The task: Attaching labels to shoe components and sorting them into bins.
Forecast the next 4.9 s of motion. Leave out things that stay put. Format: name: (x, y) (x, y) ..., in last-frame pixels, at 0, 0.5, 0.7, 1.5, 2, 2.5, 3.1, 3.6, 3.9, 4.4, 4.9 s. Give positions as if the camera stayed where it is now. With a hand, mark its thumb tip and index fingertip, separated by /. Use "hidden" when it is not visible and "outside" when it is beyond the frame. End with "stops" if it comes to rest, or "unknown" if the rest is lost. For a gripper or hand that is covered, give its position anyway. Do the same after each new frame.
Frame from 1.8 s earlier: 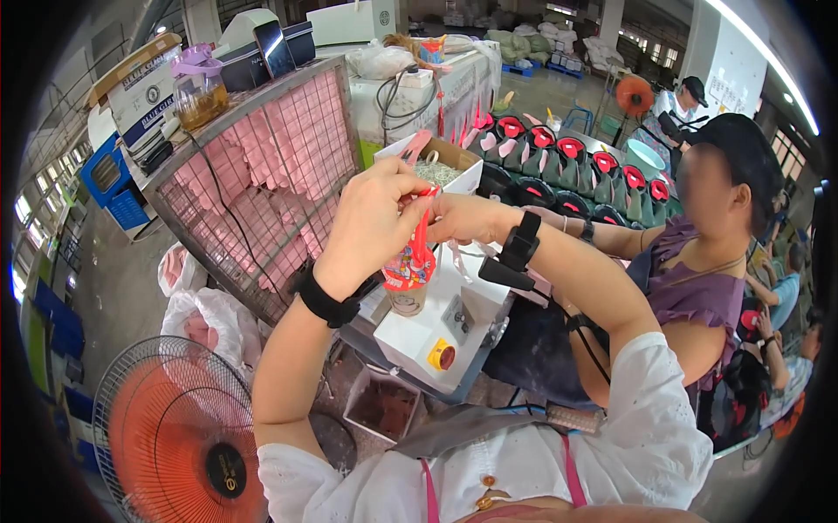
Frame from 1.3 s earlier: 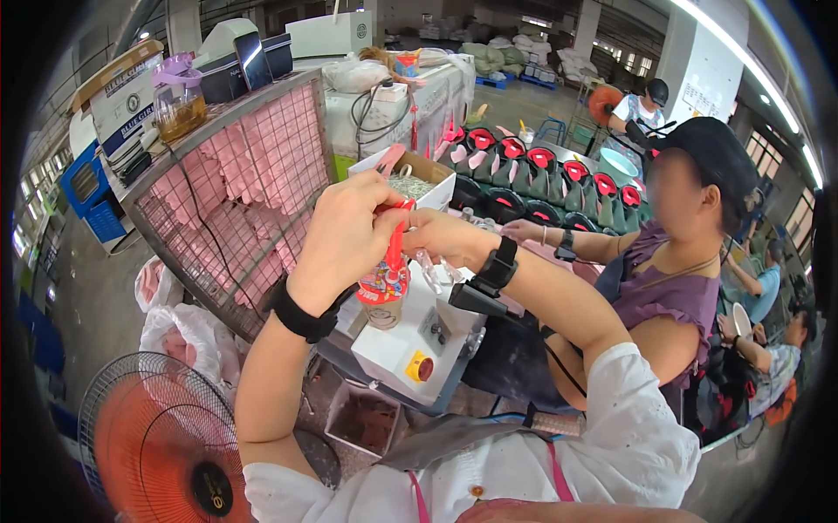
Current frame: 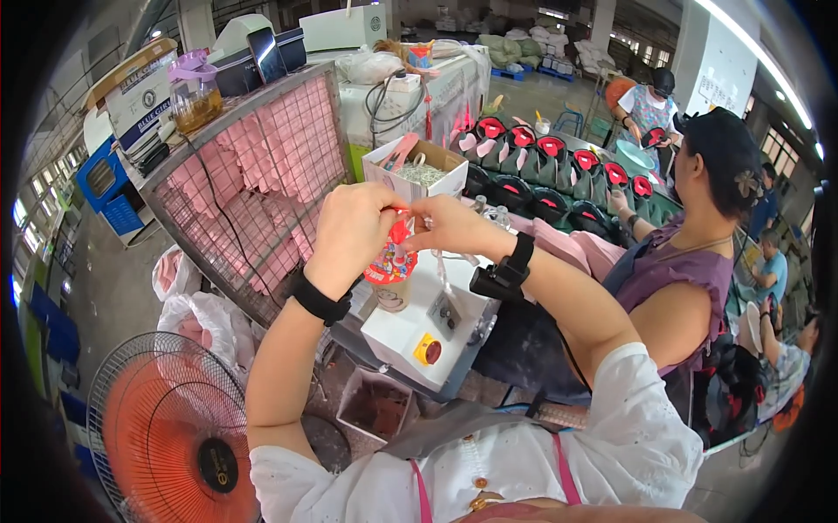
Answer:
milk tea cup with red lid and straw: (392, 275) (392, 275) (392, 275) (394, 274) (396, 277) (396, 276) (398, 276) (383, 271) (385, 270) (410, 267) (446, 229)
red wrapper with white strings: (403, 220) (408, 203) (406, 197) (407, 199) (411, 192) (577, 84) (598, 270) (545, 366) (520, 317) (480, 268) (545, 384)
left hand: (394, 213)/(399, 203) (397, 198)/(398, 188) (396, 206)/(391, 175) (396, 249)/(386, 212) (402, 245)/(394, 214) (403, 260)/(392, 218) (403, 238)/(395, 196) (374, 308)/(349, 253) (397, 299)/(385, 259) (425, 293)/(408, 256) (454, 255)/(448, 222)
right hand: (408, 245)/(411, 228) (394, 219)/(395, 206) (401, 209)/(405, 201) (409, 187)/(406, 183) (407, 178)/(414, 172) (590, 54)/(591, 55) (604, 260)/(611, 253) (541, 361)/(546, 355) (519, 306)/(521, 297) (485, 263)/(476, 262) (547, 373)/(541, 375)

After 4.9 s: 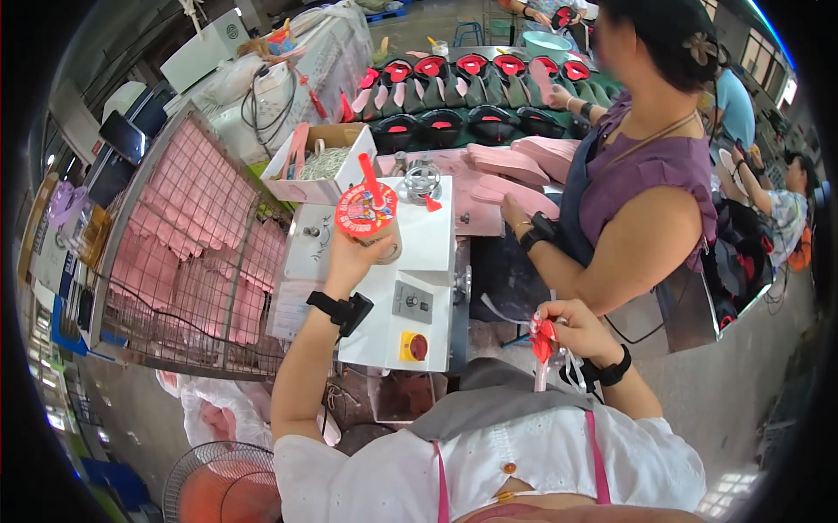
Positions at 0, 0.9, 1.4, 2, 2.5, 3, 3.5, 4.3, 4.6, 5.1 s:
red wrapper with white strings: (545, 340) (578, 354) (593, 365) (538, 350) (481, 386) (531, 379) (537, 412) (575, 427) (560, 461) (611, 477)
left hand: (391, 242)/(368, 209) (449, 273)/(428, 240) (465, 218)/(441, 200) (542, 383)/(533, 349) (480, 392)/(479, 387) (516, 396)/(513, 378) (511, 413)/(512, 402) (564, 431)/(558, 424) (560, 460)/(547, 435) (599, 490)/(604, 470)
right hand: (542, 328)/(536, 332) (579, 349)/(572, 351) (592, 357)/(587, 360) (536, 332)/(528, 332) (484, 386)/(476, 383) (525, 370)/(526, 381) (539, 418)/(537, 419) (568, 416)/(566, 419) (555, 444)/(554, 443) (617, 466)/(610, 468)

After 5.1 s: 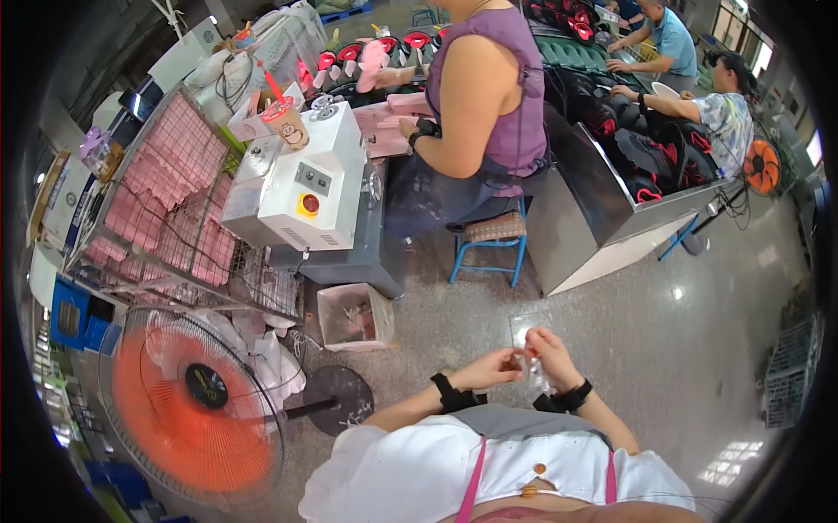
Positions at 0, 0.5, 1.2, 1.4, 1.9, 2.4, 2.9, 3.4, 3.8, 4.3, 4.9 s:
red wrapper with white strings: (530, 358) (696, 410) (738, 350) (757, 331) (777, 285) (785, 230) (777, 186) (762, 139) (748, 117) (737, 78) (718, 46)
left hand: (519, 375)/(525, 354) (685, 368)/(682, 372) (748, 342)/(748, 342) (757, 341)/(757, 339) (779, 270)/(781, 265) (786, 227)/(783, 224) (776, 187)/(775, 187) (763, 143)/(763, 142) (749, 121)/(749, 119) (738, 63)/(736, 63) (711, 33)/(713, 34)
right hand: (531, 340)/(525, 344) (702, 395)/(694, 393) (735, 342)/(730, 343) (753, 329)/(754, 330) (777, 274)/(778, 278) (783, 223)/(780, 221) (777, 185)/(774, 181) (761, 134)/(761, 134) (748, 114)/(747, 113) (734, 77)/(732, 72) (722, 45)/(722, 45)

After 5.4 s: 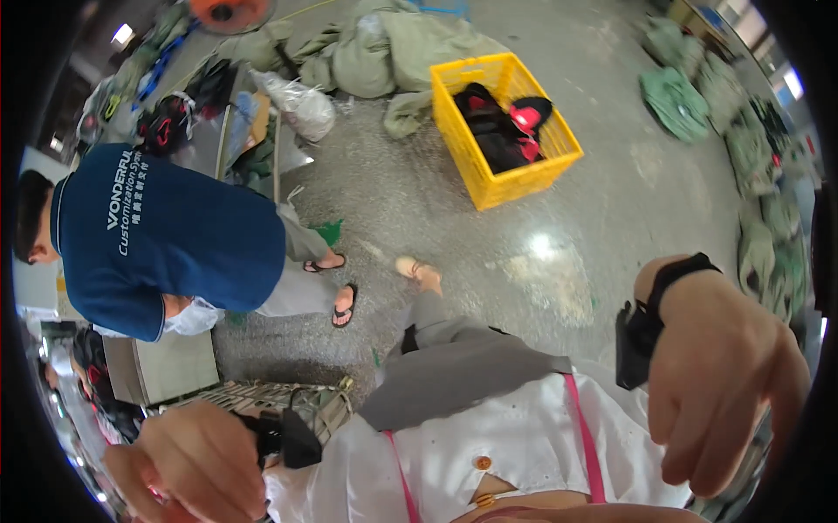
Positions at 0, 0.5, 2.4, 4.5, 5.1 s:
left hand: outside/(171, 510) (250, 114)/(265, 117) (335, 169)/(344, 177) (362, 114)/(361, 120) (405, 114)/(403, 122)

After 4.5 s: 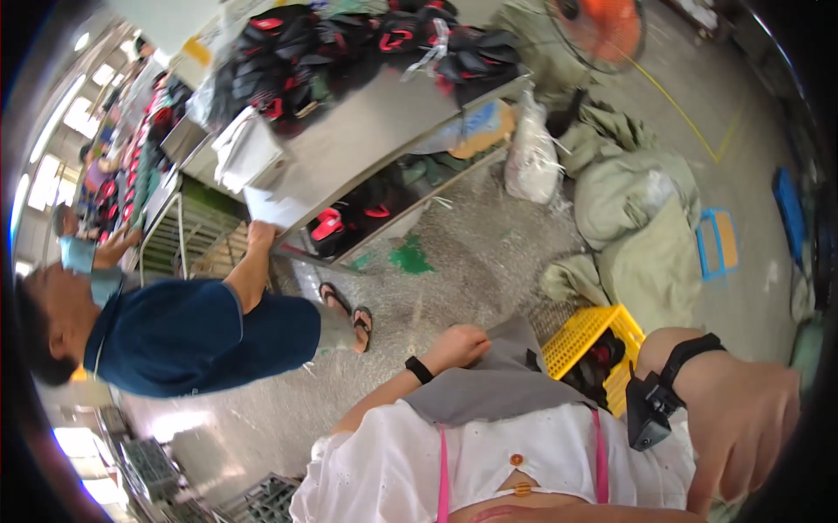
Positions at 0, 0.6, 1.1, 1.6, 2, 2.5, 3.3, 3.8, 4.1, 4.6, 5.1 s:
bundle of black and red shoe uppers: (602, 366) (602, 366) (565, 421) (550, 413) (595, 430) (707, 474) (524, 258) (461, 155) (401, 97) (405, 101) (416, 105)
left hand: (487, 346)/(483, 344) (518, 368)/(511, 367) (458, 339)/(435, 341) (446, 368)/(438, 365) (482, 357)/(474, 355) (428, 357)/(431, 361) (375, 309)/(408, 300) (366, 285)/(366, 264) (337, 234)/(312, 217) (352, 232)/(351, 217) (330, 181)/(301, 145)

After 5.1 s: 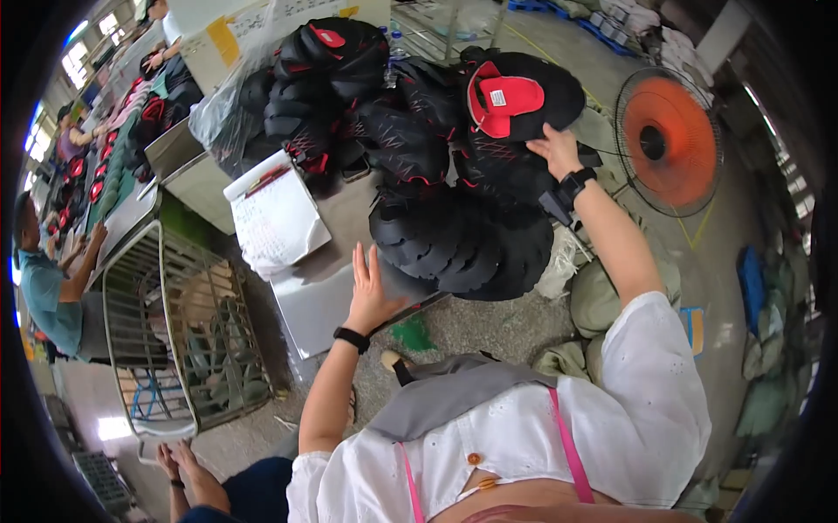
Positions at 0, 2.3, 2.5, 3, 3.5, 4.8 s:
bundle of black and red shoe uppers: (474, 196) (460, 206) (449, 203) (442, 197) (458, 184) (474, 191)
left hand: (405, 298)/(374, 247) (404, 286)/(414, 251) (448, 220)/(444, 197) (470, 158)/(466, 160) (438, 193)/(433, 173) (463, 159)/(457, 168)
right hand: (545, 123)/(543, 121) (525, 234)/(510, 219) (508, 163)/(502, 155) (470, 141)/(450, 133) (498, 153)/(485, 137) (537, 177)/(533, 174)

